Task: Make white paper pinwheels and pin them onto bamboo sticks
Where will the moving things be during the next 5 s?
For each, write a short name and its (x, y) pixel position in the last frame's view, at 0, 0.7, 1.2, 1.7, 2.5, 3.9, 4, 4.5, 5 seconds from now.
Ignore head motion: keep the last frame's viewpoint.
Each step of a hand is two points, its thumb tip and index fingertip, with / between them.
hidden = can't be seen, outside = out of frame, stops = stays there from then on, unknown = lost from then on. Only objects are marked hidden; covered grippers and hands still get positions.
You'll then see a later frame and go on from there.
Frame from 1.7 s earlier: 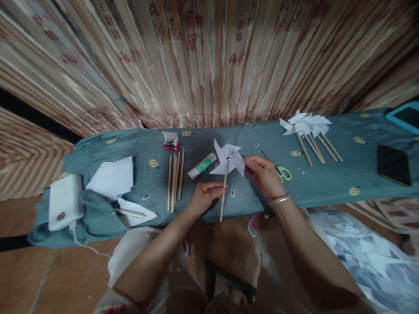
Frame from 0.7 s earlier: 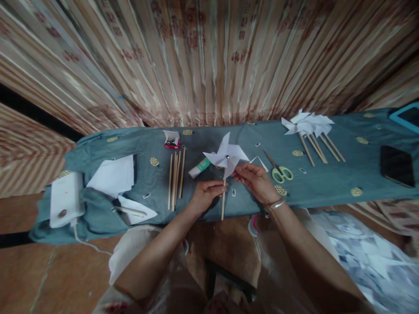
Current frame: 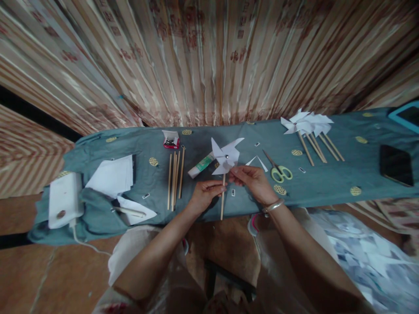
right hand: (233, 168)/(233, 177) (242, 161)/(243, 162) (238, 165)/(239, 168) (233, 169)/(234, 174) (253, 167)/(251, 179) (241, 165)/(240, 168) (240, 166)/(240, 169) (236, 169)/(237, 173) (240, 165)/(234, 175)

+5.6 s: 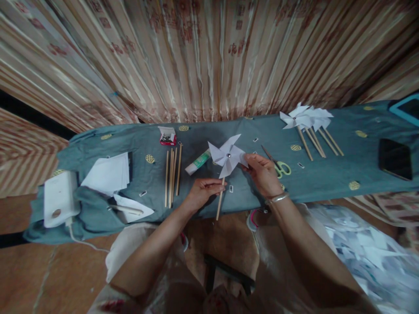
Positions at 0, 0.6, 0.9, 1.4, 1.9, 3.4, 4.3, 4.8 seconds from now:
white paper pinwheel on bamboo stick: (228, 158) (226, 157) (225, 156) (226, 156) (226, 156) (225, 156) (215, 148) (289, 119)
left hand: (227, 188)/(227, 184) (227, 186)/(226, 183) (226, 186)/(226, 182) (226, 186)/(226, 182) (227, 187)/(226, 183) (227, 186)/(227, 183) (224, 180)/(223, 175) (223, 181)/(222, 176)
right hand: (244, 156)/(243, 160) (239, 162)/(240, 168) (235, 165)/(238, 171) (229, 169)/(236, 176) (226, 171)/(230, 180) (233, 171)/(238, 176) (217, 196)/(223, 200) (290, 155)/(298, 164)

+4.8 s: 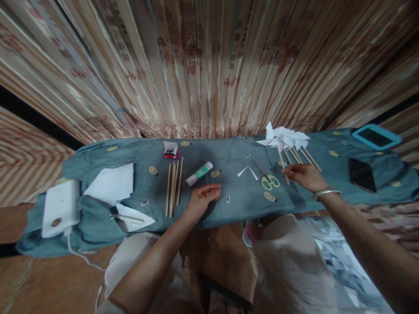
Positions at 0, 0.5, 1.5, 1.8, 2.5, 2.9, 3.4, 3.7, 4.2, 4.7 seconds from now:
square white paper sheet: (113, 183) (113, 183) (113, 183) (113, 183) (115, 182) (115, 182) (115, 182) (113, 183) (166, 181) (231, 189)
right hand: (278, 170)/(285, 178) (282, 164)/(289, 171) (216, 189)/(215, 191) (217, 188)/(217, 190) (218, 188)/(217, 190) (218, 187)/(217, 190) (217, 188)/(216, 191) (217, 188)/(217, 191) (218, 187)/(217, 185) (243, 184)/(240, 179)

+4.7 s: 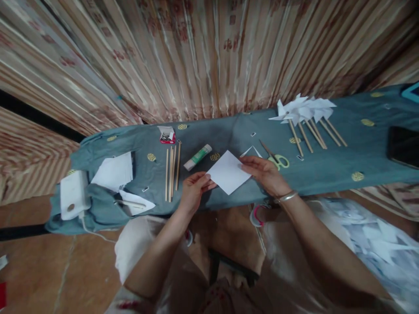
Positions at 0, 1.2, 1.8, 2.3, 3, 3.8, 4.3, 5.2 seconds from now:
square white paper sheet: (228, 172) (225, 179) (226, 181) stops
left hand: (212, 175)/(208, 176) (215, 183)/(218, 181) (219, 186)/(222, 186) (219, 185)/(219, 174) (223, 192)/(228, 186) (226, 200)/(229, 188) (214, 205)/(216, 190) (211, 206)/(210, 189)
right hand: (241, 166)/(239, 161) (237, 191)/(229, 183) (232, 187)/(233, 188) (235, 178)/(234, 182) (234, 178)/(235, 181) (229, 185)/(234, 180) (240, 184)/(242, 177) (235, 187)/(236, 180)

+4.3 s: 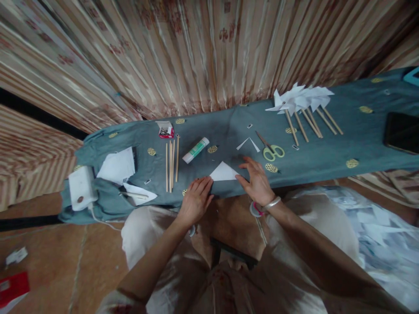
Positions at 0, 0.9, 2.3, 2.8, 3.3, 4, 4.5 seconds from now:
left hand: (212, 194)/(214, 181) (209, 195)/(208, 180) (213, 180)/(219, 179) (219, 186)/(222, 183) (214, 180)/(214, 170) (213, 178)/(212, 169) (212, 176)/(212, 168)
right hand: (237, 174)/(238, 168) (232, 177)/(233, 171) (240, 179)/(227, 172) (234, 181)/(229, 181) (230, 171)/(232, 174) (228, 167)/(231, 172) (228, 166)/(231, 172)

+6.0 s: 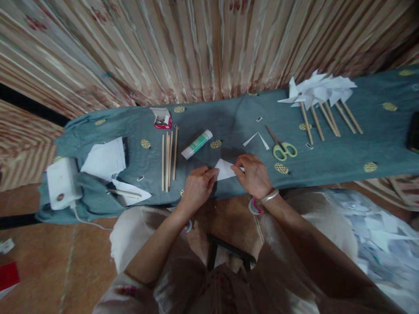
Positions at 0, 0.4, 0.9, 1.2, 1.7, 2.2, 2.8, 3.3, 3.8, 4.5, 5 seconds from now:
square white paper sheet: (224, 170) (224, 170) (225, 168) (225, 170) (225, 170) (223, 171) (225, 169) (224, 160) (207, 135) (203, 122) (208, 124)
green-handled scissors: (281, 147) (281, 147) (281, 147) (281, 147) (281, 147) (281, 147) (281, 147) (280, 146) (268, 154) (240, 172) (242, 173)
left hand: (215, 176)/(218, 172) (215, 175)/(218, 173) (216, 174)/(218, 172) (215, 175)/(218, 171) (210, 189)/(219, 182) (191, 193)/(202, 186) (217, 171)/(216, 174) (219, 161)/(213, 167) (201, 138)/(197, 143) (199, 125)/(196, 130) (204, 128)/(201, 131)
right hand: (231, 164)/(235, 170) (231, 164)/(234, 169) (225, 172)/(233, 160) (243, 168)/(245, 157) (245, 168)/(244, 160) (240, 172)/(238, 163) (241, 171)/(238, 172) (280, 150)/(282, 145) unknown

